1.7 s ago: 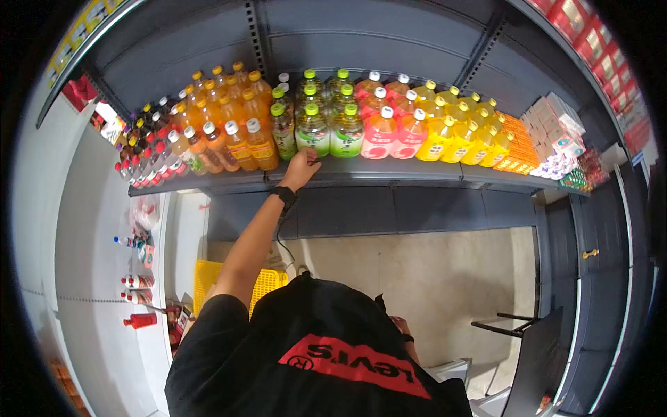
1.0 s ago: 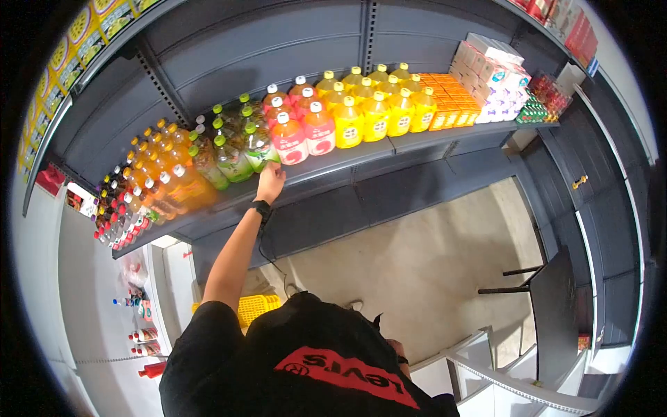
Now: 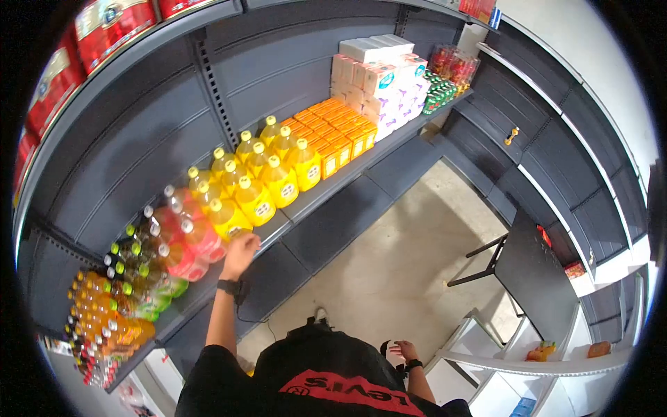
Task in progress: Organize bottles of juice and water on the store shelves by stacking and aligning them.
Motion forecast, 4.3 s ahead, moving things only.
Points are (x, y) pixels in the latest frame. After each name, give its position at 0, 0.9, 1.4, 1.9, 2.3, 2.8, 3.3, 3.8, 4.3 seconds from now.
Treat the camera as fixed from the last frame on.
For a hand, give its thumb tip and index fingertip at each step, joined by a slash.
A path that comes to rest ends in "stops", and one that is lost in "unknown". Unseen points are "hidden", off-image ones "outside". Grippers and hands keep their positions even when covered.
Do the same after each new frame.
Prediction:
left hand: (256, 239)/(257, 239) (373, 209)/(369, 210) (370, 238)/(360, 242) (430, 201)/(426, 203) (442, 209)/(438, 209) (436, 203)/(432, 201) (444, 178)/(441, 176) (487, 177)/(485, 176) (517, 176)/(515, 176)
right hand: (397, 341)/(391, 341) (411, 327)/(411, 327) (455, 308)/(449, 309) (428, 311)/(423, 312) (403, 297)/(401, 300) (417, 306)/(412, 306) (470, 267)/(467, 270) (495, 249)/(495, 257) (501, 233)/(501, 240)

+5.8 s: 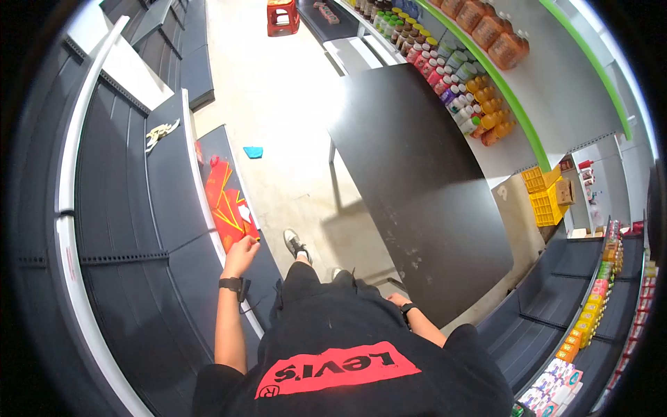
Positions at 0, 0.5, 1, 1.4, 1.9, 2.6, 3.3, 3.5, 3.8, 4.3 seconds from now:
left hand: (258, 244)/(254, 243) (241, 184)/(240, 186) (228, 159)/(225, 161) (231, 143)/(230, 146) (278, 134)/(278, 134) (366, 268)/(367, 263) (424, 377)/(423, 372) (433, 389)/(432, 385) (454, 383)/(453, 378) (485, 359)/(483, 354)
right hand: (381, 300)/(384, 305) (341, 244)/(344, 252) (333, 198)/(330, 203) (320, 196)/(317, 198) (293, 252)/(291, 251) (323, 348)/(322, 343) (379, 405)/(379, 400) (386, 414)/(385, 409) outside (483, 402)/(481, 399)

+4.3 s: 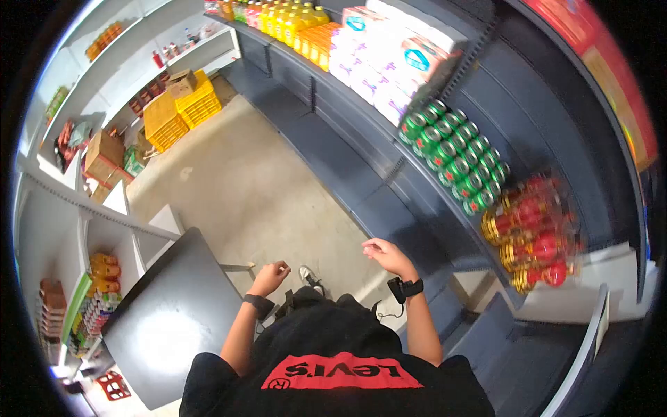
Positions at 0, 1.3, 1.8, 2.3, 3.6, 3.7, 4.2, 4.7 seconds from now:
yellow juice bottle: (293, 29) (293, 29) (292, 32) (281, 33) (177, 219) (177, 235) (181, 250) (179, 250)
left hand: (290, 269)/(286, 270) (213, 147)/(213, 153) (217, 80)/(216, 84) (249, 44)/(253, 39) (168, 204)/(171, 221) (168, 224)/(172, 241) (176, 229)/(184, 243) (249, 127)/(257, 129)
right hand: (366, 248)/(364, 246) (259, 88)/(259, 92) (287, 16)/(296, 12) (269, 28)/(276, 24) (170, 209)/(170, 225) (169, 227)/(170, 244) (172, 241)/(175, 264) (205, 197)/(208, 199)

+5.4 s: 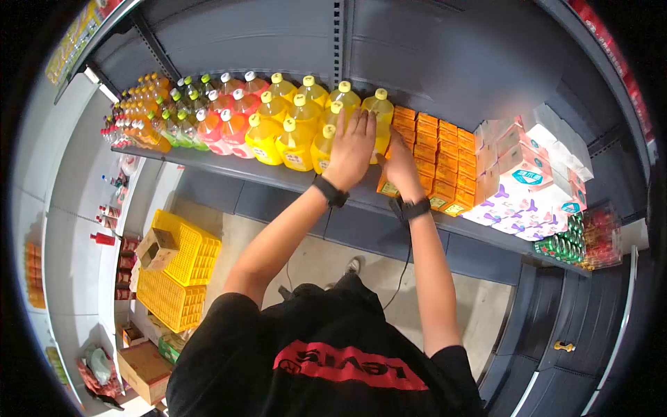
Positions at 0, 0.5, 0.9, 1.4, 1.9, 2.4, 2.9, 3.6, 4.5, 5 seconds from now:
yellow juice bottle: (371, 141) (369, 152) (362, 247) (379, 375) outside outside stops
yellow juice bottle: (325, 150) (325, 150) (325, 150) (325, 150) (325, 150) (325, 150) (325, 150) (325, 150) (329, 208) (343, 340)
left hand: (368, 143)/(372, 118) (360, 159)/(370, 137) (355, 256)/(374, 231) (369, 379)/(388, 374) outside outside (376, 413)/(377, 406) (310, 266)/(311, 250) (318, 221)/(330, 194) (331, 345)/(354, 337)
right hand: (376, 155)/(387, 126) (374, 163)/(379, 135) (370, 264)/(383, 235) (373, 383)/(393, 379) outside outside outside (352, 282)/(361, 260) (332, 229)/(335, 195) (330, 346)/(356, 341)

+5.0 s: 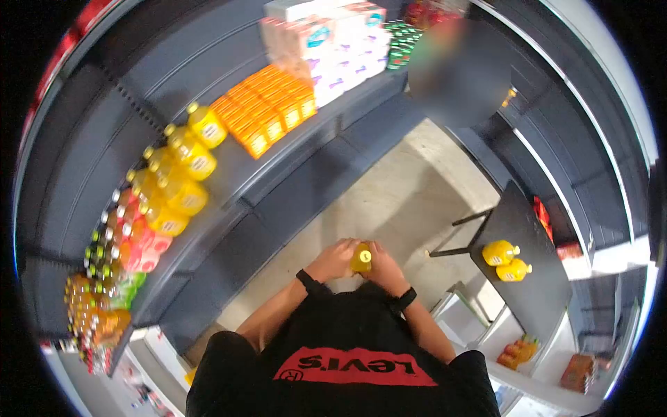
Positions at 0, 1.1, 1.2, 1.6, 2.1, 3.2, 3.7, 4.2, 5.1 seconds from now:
yellow juice bottle: (362, 259) (522, 230) (518, 231) (511, 237) stops
yellow juice bottle: (195, 160) (195, 160) (195, 160) (195, 160) (195, 160) (195, 160) (195, 156) (261, 175) (510, 277)
left hand: (357, 268)/(359, 242) (523, 238)/(530, 221) (519, 237)/(526, 220) (511, 239)/(519, 226) (511, 229)/(515, 213) (217, 165)/(203, 153) (191, 164)/(177, 143) (263, 186)/(249, 158) (502, 280)/(518, 270)
right hand: (358, 270)/(364, 243) (521, 238)/(535, 222) (518, 236)/(531, 222) (513, 239)/(521, 228) (528, 239)/(541, 231) (277, 162)/(270, 149) (199, 167)/(188, 141) (267, 184)/(253, 156) (498, 285)/(516, 270)

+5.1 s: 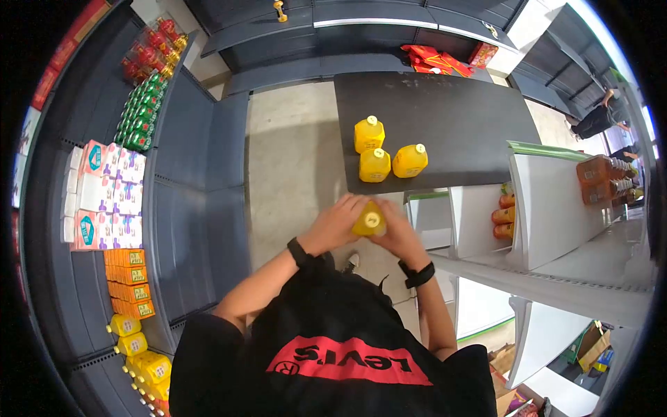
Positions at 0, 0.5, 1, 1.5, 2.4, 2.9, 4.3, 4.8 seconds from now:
yellow juice bottle: (369, 220) (415, 115) (410, 132) (401, 134) stops
yellow juice bottle: (125, 325) (125, 325) (125, 325) (125, 325) (125, 325) (118, 322) (247, 275) (356, 164)
left hand: (364, 231)/(372, 201) (409, 130)/(413, 102) (407, 142)/(406, 128) (351, 130)/(349, 112) (176, 336)/(163, 334) (121, 330)/(110, 335) (245, 293)/(229, 267) (346, 180)/(349, 137)
right hand: (369, 234)/(372, 201) (406, 125)/(414, 99) (403, 138)/(405, 119) (364, 115)/(376, 107) (140, 343)/(129, 340) (122, 324)/(110, 326) (245, 288)/(231, 266) (355, 178)/(354, 137)

